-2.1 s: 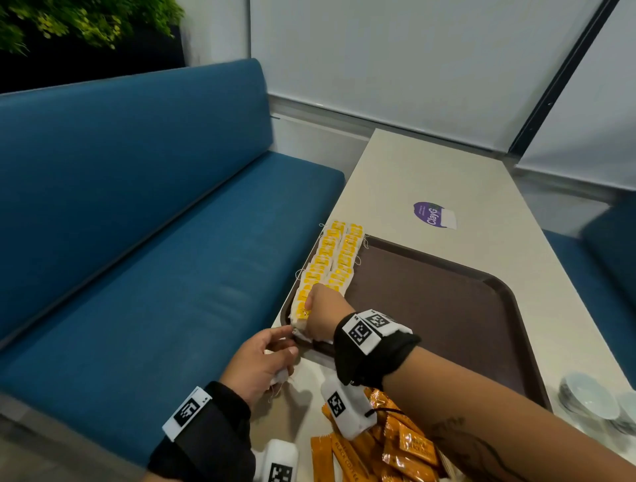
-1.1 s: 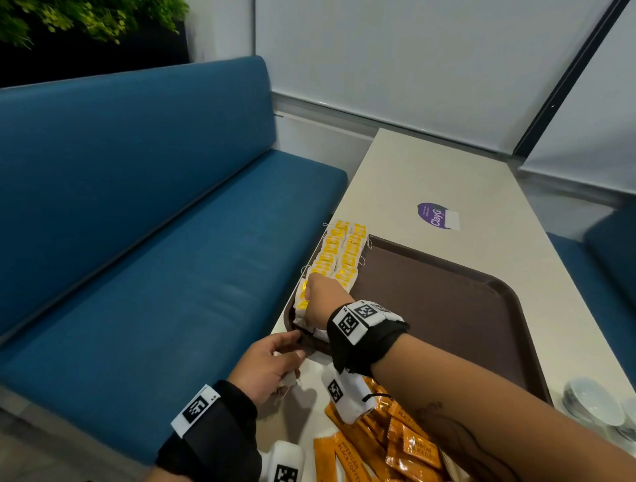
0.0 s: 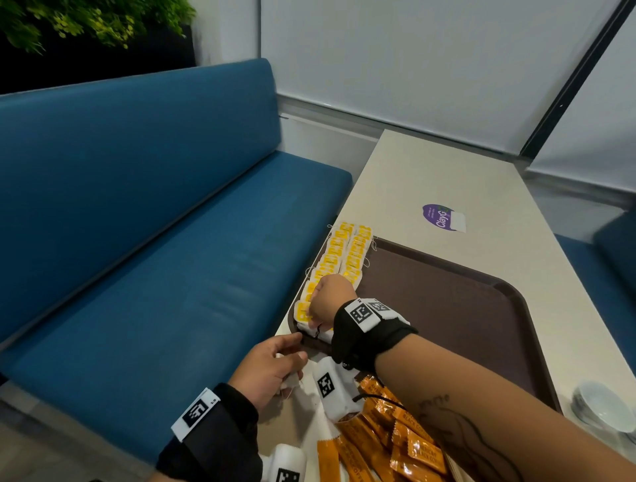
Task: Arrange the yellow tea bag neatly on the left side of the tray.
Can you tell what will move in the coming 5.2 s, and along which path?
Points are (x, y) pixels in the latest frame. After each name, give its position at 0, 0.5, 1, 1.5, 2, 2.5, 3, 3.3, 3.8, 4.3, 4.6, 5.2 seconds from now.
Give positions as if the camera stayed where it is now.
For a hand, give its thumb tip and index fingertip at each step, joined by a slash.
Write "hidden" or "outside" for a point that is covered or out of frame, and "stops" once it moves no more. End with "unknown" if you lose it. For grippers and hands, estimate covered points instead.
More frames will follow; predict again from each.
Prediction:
white tea bag with yellow tag: hidden hidden hidden (316, 342) (316, 331) (314, 331) (343, 338) (340, 336) (331, 335) (331, 336) (331, 337) hidden
white tea bag with yellow tag: (291, 381) (284, 369) (295, 353) (301, 372) (296, 370) (290, 371) (293, 375) (292, 373) (278, 373) (283, 370) (285, 363) (302, 350)
left hand: (303, 357)/(304, 338) (295, 342)/(302, 330) (299, 351)/(318, 318) (314, 350)/(327, 332) (316, 332)/(316, 328) (309, 336)/(310, 340) (331, 345)/(326, 351) (324, 346)/(319, 349) (290, 359)/(302, 334) (287, 366)/(302, 335) (285, 370)/(299, 332) (299, 346)/(312, 301)
right hand: (313, 307)/(315, 304) (311, 306)/(307, 302) (317, 340)/(303, 325) (320, 330)/(315, 322) (309, 337)/(312, 325) (326, 328)/(321, 318) (326, 360)/(296, 338) (321, 337)/(323, 332) (330, 320)/(321, 317) (331, 322)/(325, 314) (329, 311)/(328, 292) (311, 355)/(298, 339)

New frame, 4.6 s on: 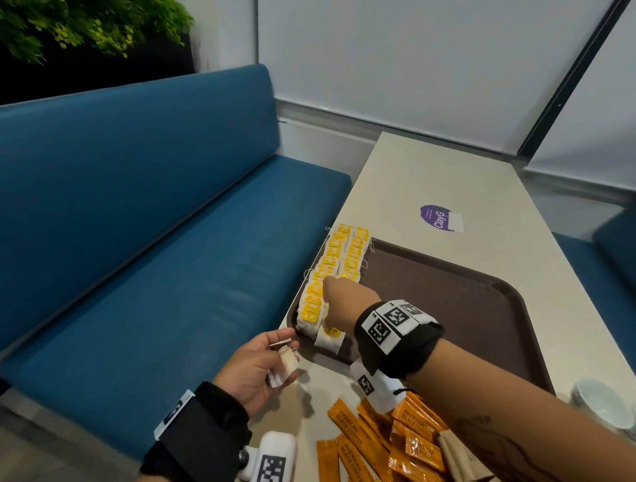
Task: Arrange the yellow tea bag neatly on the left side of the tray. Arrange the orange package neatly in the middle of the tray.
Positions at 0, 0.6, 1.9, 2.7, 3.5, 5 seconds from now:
white tea bag with yellow tag: (284, 365) (300, 351) (309, 315) (313, 324) stops
pile of orange stick packets: (387, 439) (387, 439) (387, 439) (387, 439) outside (373, 454)
left hand: (284, 371)/(298, 334) (296, 347)/(310, 303) (304, 355)/(314, 321) (359, 436)/(358, 358) outside/(390, 424) (369, 457)/(380, 393)
right hand: (328, 312)/(326, 294) (309, 356)/(296, 340) (307, 308)/(312, 284) (476, 363)/(490, 352) outside/(427, 422) (399, 419)/(401, 385)

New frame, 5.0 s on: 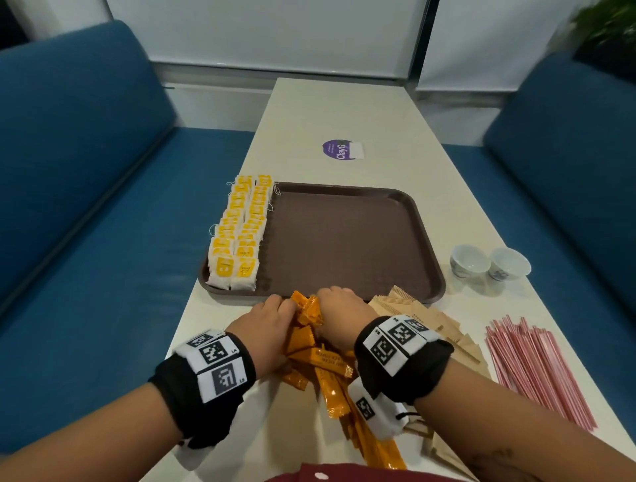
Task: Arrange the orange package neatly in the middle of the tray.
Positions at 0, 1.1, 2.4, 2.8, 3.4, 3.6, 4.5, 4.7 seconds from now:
pile of orange stick packets: (320, 366) (309, 348) stops
bunch of orange stick packets: (305, 316) (308, 245) (218, 230) (232, 241) (236, 250) (240, 253) (247, 228) (249, 228)
orange stick packet: hidden hidden (286, 184) (299, 191) (294, 191) (293, 191) (287, 178) (287, 178)
left hand: (294, 360)/(297, 309) (322, 278)/(324, 245) (232, 208)/(241, 217) (242, 217)/(257, 230) (249, 229)/(255, 232) (251, 233)/(259, 239) (261, 210)/(264, 207) (256, 205)/(264, 208)
right hand: (316, 324)/(315, 298) (292, 242)/(300, 247) (302, 190)/(302, 189) (312, 186)/(314, 189) (314, 187)/(312, 187) (317, 187)/(315, 183) (259, 233)/(261, 214) (257, 221)/(261, 213)

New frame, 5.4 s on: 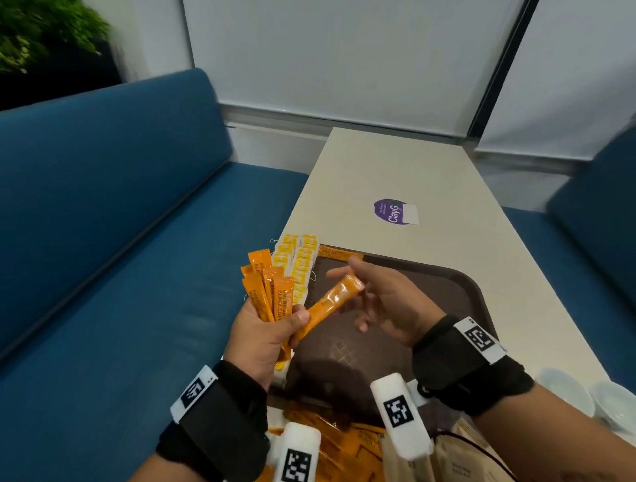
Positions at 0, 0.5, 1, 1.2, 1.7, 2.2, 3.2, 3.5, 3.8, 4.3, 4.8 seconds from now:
bunch of orange stick packets: (270, 295) (266, 303) (266, 323) (264, 324) (265, 327) (270, 328) (263, 310) (264, 317) (269, 320) (268, 325) (272, 327)
orange stick packet: (327, 306) (328, 297) (343, 256) (341, 259) (336, 255) stops
orange stick packet: hidden hidden hidden hidden hidden hidden (287, 321) (350, 252) (344, 259) (337, 260) (337, 262)
left hand: (305, 309)/(296, 292) (300, 307)/(295, 305) (283, 306)/(286, 308) (281, 309)/(285, 311) (281, 313)/(285, 312) (280, 308)/(289, 311) (279, 294)/(284, 281) (273, 301)/(285, 308) (282, 312)/(290, 313) (281, 316)/(288, 316) (285, 318)/(294, 317)
right hand: (343, 262)/(326, 278) (309, 311)/(311, 305) (366, 266)/(359, 259) (354, 261)/(354, 258) (349, 254)/(347, 252) (349, 250)/(352, 244) (310, 333)/(312, 331) (369, 260)/(367, 258) (362, 260)/(360, 258) (351, 260)/(351, 259) (349, 260)/(366, 248)

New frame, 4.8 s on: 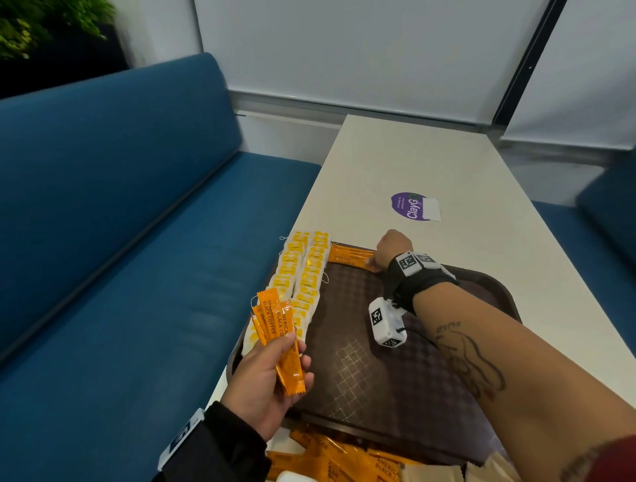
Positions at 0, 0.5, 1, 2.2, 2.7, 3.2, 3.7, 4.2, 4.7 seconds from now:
bunch of orange stick packets: (279, 338) (291, 328) (285, 349) (282, 342) (284, 344) (287, 340) (296, 349) (283, 353) (281, 351)
orange stick packet: hidden hidden (294, 320) (351, 265) stops
orange stick packet: hidden hidden hidden hidden hidden hidden (306, 330) (326, 270) (355, 270)
left hand: (294, 329)/(304, 327) (310, 325)/(317, 318) (305, 324)/(311, 326) (301, 329)/(307, 333) (304, 330)/(310, 332) (300, 322)/(314, 322) (328, 341)/(326, 335) (305, 328)/(311, 335) (302, 331)/(308, 338)
right hand: (364, 260)/(383, 247) (341, 301)/(351, 295) (324, 339)/(328, 335) (365, 261)/(371, 265) (368, 269)/(376, 268) (329, 283)/(342, 278) (322, 368)/(325, 355) (355, 282)/(359, 283) (379, 269)/(380, 270)

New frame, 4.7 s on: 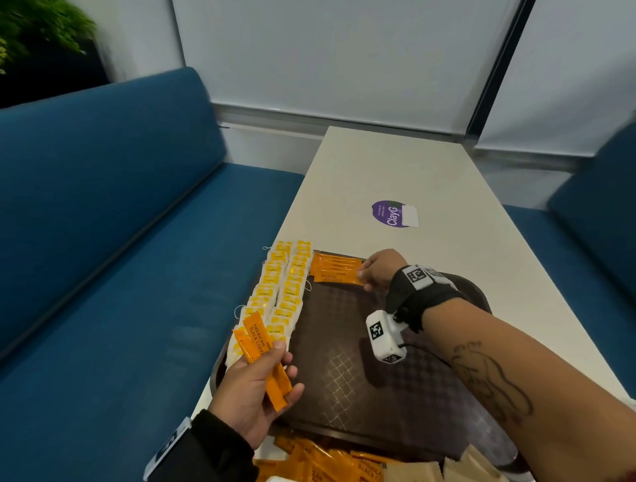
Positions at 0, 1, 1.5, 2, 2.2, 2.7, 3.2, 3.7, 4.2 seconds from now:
orange stick packet: hidden hidden (282, 343) (304, 304) (343, 267) (332, 280) (331, 281) (331, 282) (331, 293)
orange stick packet: hidden hidden (269, 363) (267, 374) (268, 374) (269, 369) (271, 371) (271, 370) (278, 350)
left hand: (284, 338)/(290, 344) (288, 342)/(293, 345) (282, 328)/(304, 327) (277, 334)/(303, 329) (276, 334)/(296, 339) (284, 336)/(295, 335) (285, 340)/(297, 339) (283, 338)/(299, 339) (262, 318)/(308, 318)
right hand: (360, 276)/(360, 276) (349, 275)/(358, 280) (309, 318)/(323, 314) (330, 318)/(329, 316) (367, 275)/(365, 273) (353, 281)/(353, 278) (347, 281)/(351, 277) (344, 279)/(354, 277) (307, 333)/(322, 322)

